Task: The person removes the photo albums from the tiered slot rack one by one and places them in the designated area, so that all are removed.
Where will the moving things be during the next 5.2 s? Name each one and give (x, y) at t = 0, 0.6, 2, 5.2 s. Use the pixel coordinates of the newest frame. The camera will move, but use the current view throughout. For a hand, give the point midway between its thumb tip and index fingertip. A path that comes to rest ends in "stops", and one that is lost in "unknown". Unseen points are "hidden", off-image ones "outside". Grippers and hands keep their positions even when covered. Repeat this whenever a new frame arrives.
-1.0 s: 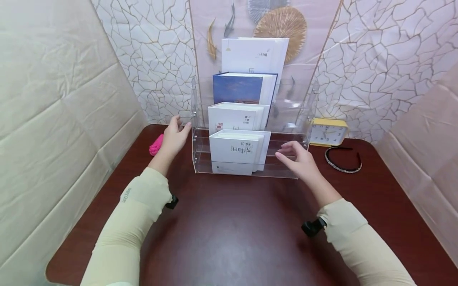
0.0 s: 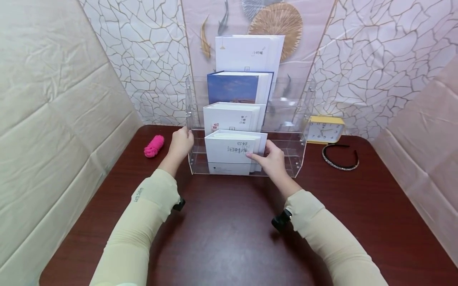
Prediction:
white photo album with black calligraphy: (230, 154) (221, 151) (227, 142) (351, 186)
right hand: (256, 150) (246, 142) (255, 133) unknown

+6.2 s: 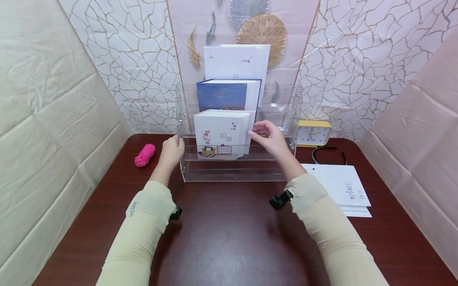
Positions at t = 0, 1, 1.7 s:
white photo album with yellow sofa illustration: (219, 137) (211, 134) (231, 107)
right hand: (256, 130) (236, 125) (258, 99)

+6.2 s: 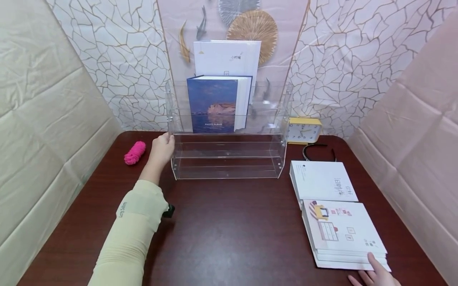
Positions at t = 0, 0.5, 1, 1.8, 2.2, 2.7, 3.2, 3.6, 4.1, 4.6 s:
blue photo album with seaside cliff cover: (213, 106) (213, 106) (213, 106) (213, 106) (213, 106) (213, 106) (213, 106) (212, 106) (205, 103) (195, 99)

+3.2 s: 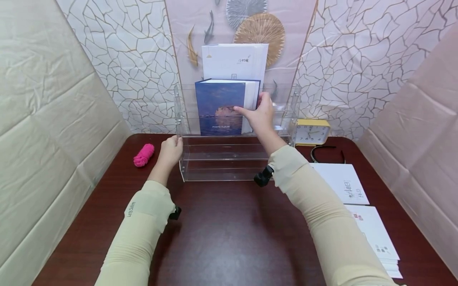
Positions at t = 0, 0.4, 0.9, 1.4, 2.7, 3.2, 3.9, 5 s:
blue photo album with seaside cliff cover: (220, 109) (220, 109) (212, 106) (203, 102) (227, 90) (244, 85) (274, 81) (287, 127)
right hand: (250, 103) (248, 101) (241, 95) (229, 89) (257, 78) (275, 73) (308, 74) (322, 120)

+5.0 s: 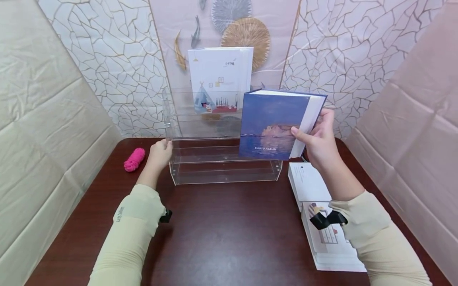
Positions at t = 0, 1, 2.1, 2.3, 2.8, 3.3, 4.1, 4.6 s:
blue photo album with seaside cliff cover: (272, 127) (260, 162) (254, 196) (254, 203) (255, 210) (254, 211) stops
right hand: (306, 120) (293, 154) (283, 182) (282, 188) (282, 197) (280, 200) stops

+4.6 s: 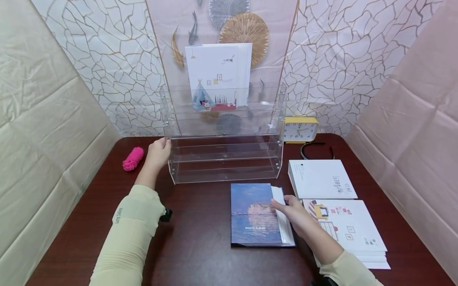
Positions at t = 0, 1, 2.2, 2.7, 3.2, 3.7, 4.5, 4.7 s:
right hand: (283, 199) (276, 188) (264, 129) (263, 110) (260, 88) (258, 70) (251, 67) (247, 69)

